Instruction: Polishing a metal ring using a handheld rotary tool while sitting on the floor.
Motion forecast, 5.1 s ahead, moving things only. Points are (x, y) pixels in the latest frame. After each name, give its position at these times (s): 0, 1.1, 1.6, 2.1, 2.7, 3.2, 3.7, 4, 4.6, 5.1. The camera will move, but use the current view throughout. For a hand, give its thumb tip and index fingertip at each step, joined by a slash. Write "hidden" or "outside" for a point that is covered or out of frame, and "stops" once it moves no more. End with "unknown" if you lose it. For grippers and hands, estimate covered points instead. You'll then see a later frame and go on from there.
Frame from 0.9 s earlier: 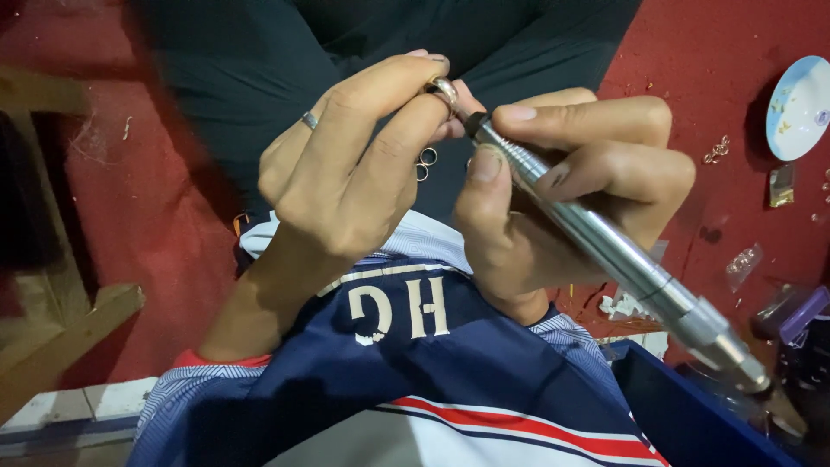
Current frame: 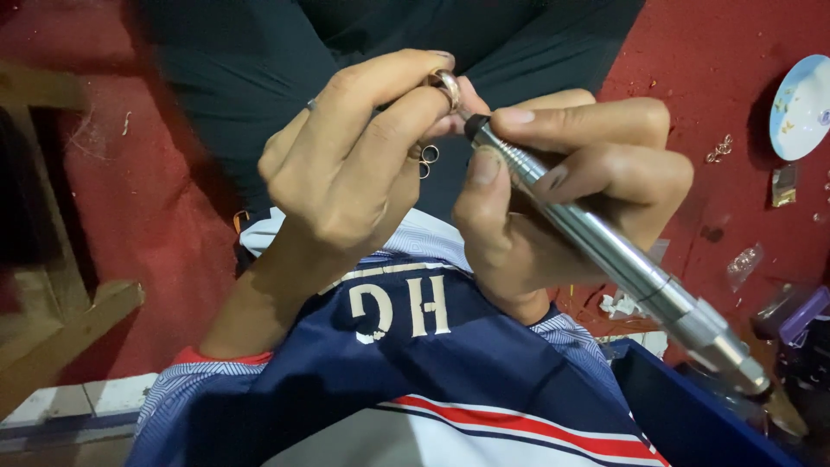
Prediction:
silver handheld rotary tool: (612, 253) (595, 256) (591, 254) (599, 252) (597, 251) (599, 251) (600, 246) (601, 245) (594, 241) (592, 242)
left hand: (457, 84)/(449, 89) (444, 77)/(447, 94) (437, 73)/(451, 98) (444, 85)/(453, 100) (442, 89)/(454, 100) (451, 86)/(456, 101) (447, 84)/(451, 109) (444, 89)/(452, 115) (441, 87)/(450, 107) (444, 85)/(449, 99)

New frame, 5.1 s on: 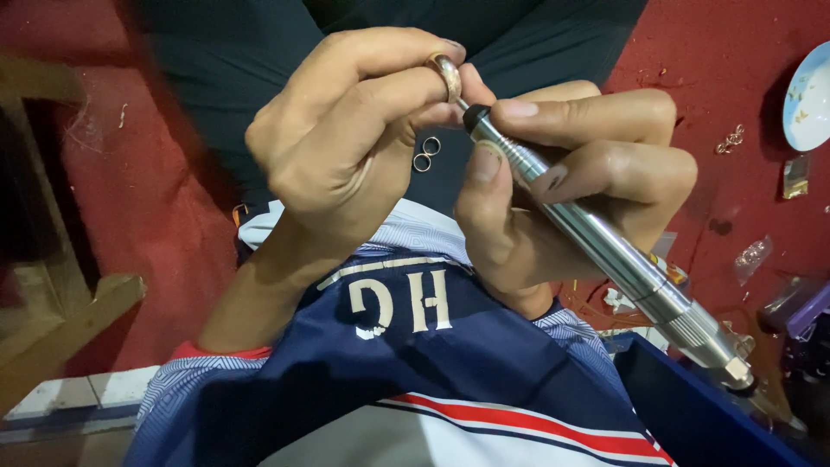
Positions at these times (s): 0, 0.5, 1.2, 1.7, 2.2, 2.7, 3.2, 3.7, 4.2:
silver handheld rotary tool: (606, 244) (608, 246) (608, 245) (612, 244) (614, 246) (608, 238) (611, 229) (608, 223) (605, 220)
left hand: (449, 76)/(454, 91) (450, 71)/(454, 81) (451, 66)/(455, 79) (455, 69)/(457, 76) (462, 68)/(458, 69) (456, 74)/(456, 81) (458, 78)/(462, 98) (457, 80)/(459, 103) (454, 78)/(462, 96)
right hand: (483, 143)/(567, 173) (487, 144)/(566, 174) (484, 137)/(565, 168) (492, 138)/(568, 167) (491, 135)/(570, 166) (494, 138)/(568, 169) (500, 135)/(569, 164) stops

